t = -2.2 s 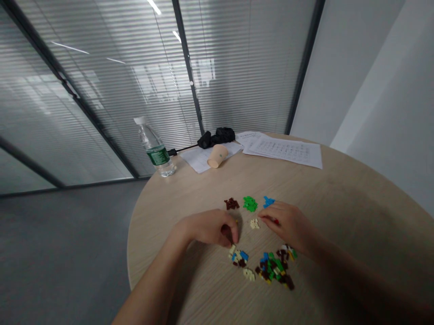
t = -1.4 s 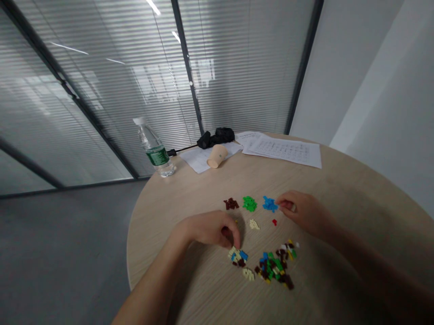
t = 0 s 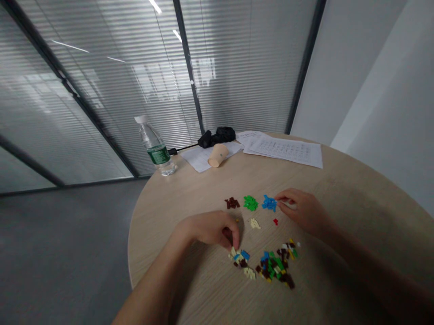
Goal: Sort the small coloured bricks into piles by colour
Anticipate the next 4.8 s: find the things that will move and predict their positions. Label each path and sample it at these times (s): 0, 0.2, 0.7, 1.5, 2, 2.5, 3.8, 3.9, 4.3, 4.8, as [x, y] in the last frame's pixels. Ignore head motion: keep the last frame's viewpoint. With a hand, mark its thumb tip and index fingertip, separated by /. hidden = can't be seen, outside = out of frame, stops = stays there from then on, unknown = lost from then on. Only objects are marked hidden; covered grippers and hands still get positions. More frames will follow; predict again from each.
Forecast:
cream brick: [233, 250] [229, 253] [232, 252] [233, 233] [249, 220] [255, 216] [252, 222] hidden hidden hidden
left hand: [229, 250]/[236, 256] [228, 247]/[233, 250] [227, 255]/[238, 261] [230, 232]/[235, 236] [247, 220]/[252, 224] [247, 217]/[251, 215] [249, 228]/[248, 222] [248, 226]/[249, 221] [245, 223]/[247, 220] [244, 223]/[246, 220]
right hand: [279, 202]/[275, 202] [279, 202]/[274, 202] [277, 205]/[272, 206] [227, 317]/[215, 277] [261, 221]/[260, 223] [261, 218]/[259, 221] [263, 225]/[252, 225] [262, 224]/[250, 224] [263, 226]/[250, 225] [259, 228]/[247, 222]

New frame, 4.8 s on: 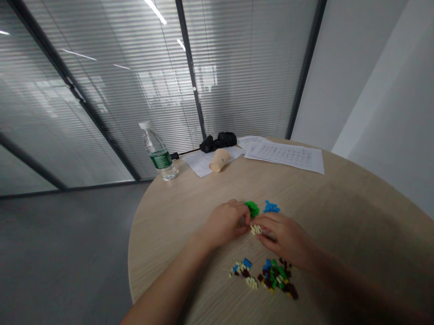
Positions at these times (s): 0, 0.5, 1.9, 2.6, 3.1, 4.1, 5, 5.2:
flat blue brick: [248, 263] [248, 263] [271, 210] hidden hidden hidden hidden hidden
small cream brick: hidden hidden hidden [241, 264] [240, 259] [256, 226] hidden hidden
left hand: [246, 229]/[247, 226] [244, 232]/[246, 230] [235, 267]/[240, 267] [236, 266]/[240, 268] [236, 258]/[241, 262] [258, 226]/[254, 231] [245, 250]/[249, 248] [240, 267]/[249, 267]
right hand: [261, 234]/[248, 229] [264, 234]/[256, 234] [274, 215]/[269, 213] [277, 208]/[270, 205] [276, 213]/[266, 204] [258, 227]/[259, 231] [262, 225]/[257, 229] [261, 228]/[258, 233]

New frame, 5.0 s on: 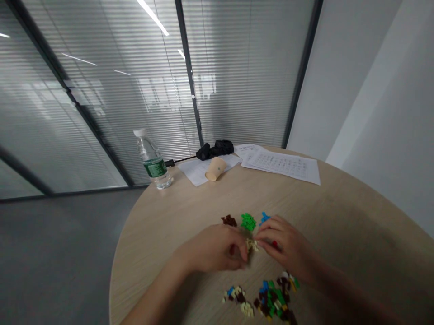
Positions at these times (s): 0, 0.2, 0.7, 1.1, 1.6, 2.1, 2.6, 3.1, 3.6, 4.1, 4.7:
small cream brick: hidden hidden hidden [242, 273] [241, 280] [241, 280] [241, 280] [241, 280] [241, 280] [242, 288] [254, 254]
left hand: [242, 269]/[246, 266] [236, 289]/[245, 289] [236, 285]/[242, 290] [238, 271]/[242, 276] [241, 277]/[245, 281] [236, 276]/[243, 281] [260, 246]/[251, 254] [253, 246]/[250, 248] [252, 249]/[253, 247] [238, 289]/[244, 287] [252, 258]/[250, 258]
right hand: [260, 240]/[255, 245] [259, 243]/[255, 249] [259, 245]/[256, 252] [253, 272]/[250, 271] [248, 282]/[249, 280] [256, 270]/[250, 278] [259, 244]/[257, 245] [263, 242]/[256, 239] [267, 237]/[260, 237] [262, 256]/[260, 264] [257, 252]/[258, 255]

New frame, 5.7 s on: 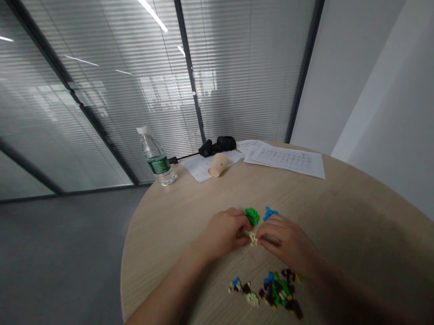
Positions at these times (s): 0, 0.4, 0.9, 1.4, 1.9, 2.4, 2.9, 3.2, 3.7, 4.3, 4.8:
left hand: [247, 242]/[248, 234] [250, 283]/[253, 281] [246, 281]/[251, 286] [248, 281]/[253, 290] [247, 256]/[251, 259] [252, 238]/[253, 241] [250, 238]/[251, 239] [249, 238]/[251, 238] [270, 236]/[262, 245] [234, 240]/[235, 241] [219, 241]/[224, 242]
right hand: [259, 238]/[259, 243] [264, 232]/[264, 238] [265, 235]/[265, 242] [265, 237]/[265, 244] [269, 232]/[268, 239] [270, 231]/[268, 237] [284, 259]/[287, 265] [288, 272]/[287, 277] [268, 236]/[269, 242] [259, 259]/[257, 266] [246, 283]/[240, 288]

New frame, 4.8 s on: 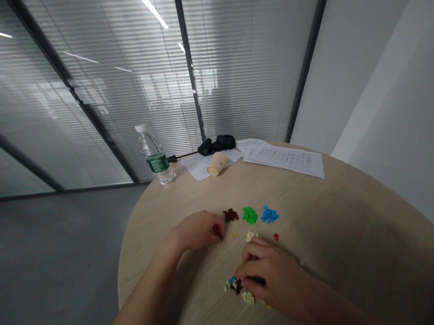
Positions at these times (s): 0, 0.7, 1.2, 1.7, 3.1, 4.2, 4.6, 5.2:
flat brown brick: [239, 283] [250, 254] [257, 235] [226, 216] hidden hidden hidden hidden
small brown brick: hidden hidden hidden [220, 237] [221, 238] [227, 214] hidden hidden
left hand: [216, 240]/[221, 241] [220, 243]/[223, 241] [259, 241]/[256, 236] [238, 224]/[238, 223] [219, 239]/[221, 236] [225, 211]/[225, 213] [226, 212]/[226, 213] [216, 215]/[217, 216]
right hand: [242, 282]/[237, 287] [244, 285]/[242, 288] [260, 236]/[261, 237] [260, 231]/[260, 228] [271, 219]/[270, 220] [270, 221]/[269, 222] [270, 222]/[268, 223] [262, 246]/[261, 254]

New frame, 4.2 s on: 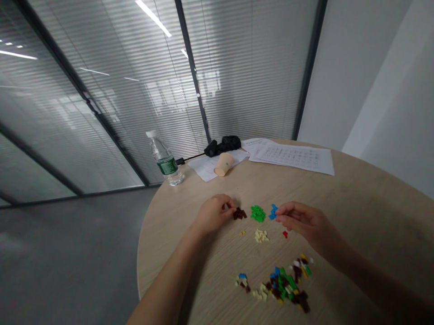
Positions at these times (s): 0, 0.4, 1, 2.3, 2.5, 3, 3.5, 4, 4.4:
small brown brick: [248, 289] [248, 289] [248, 289] [244, 291] hidden hidden hidden [261, 242] [267, 226]
left hand: [234, 209]/[233, 212] [234, 211]/[235, 212] [225, 214]/[226, 214] [237, 212]/[238, 214] [238, 212]/[238, 215] [238, 212]/[239, 215] [239, 213]/[240, 217] [251, 208]/[252, 214] [268, 225]/[267, 231]
right hand: [278, 218]/[277, 219] [278, 219]/[277, 221] [271, 243]/[270, 250] [245, 290]/[242, 296] [244, 292]/[243, 298] [249, 290]/[246, 299] [253, 298]/[249, 301] [264, 240]/[264, 247] [272, 224]/[271, 228]

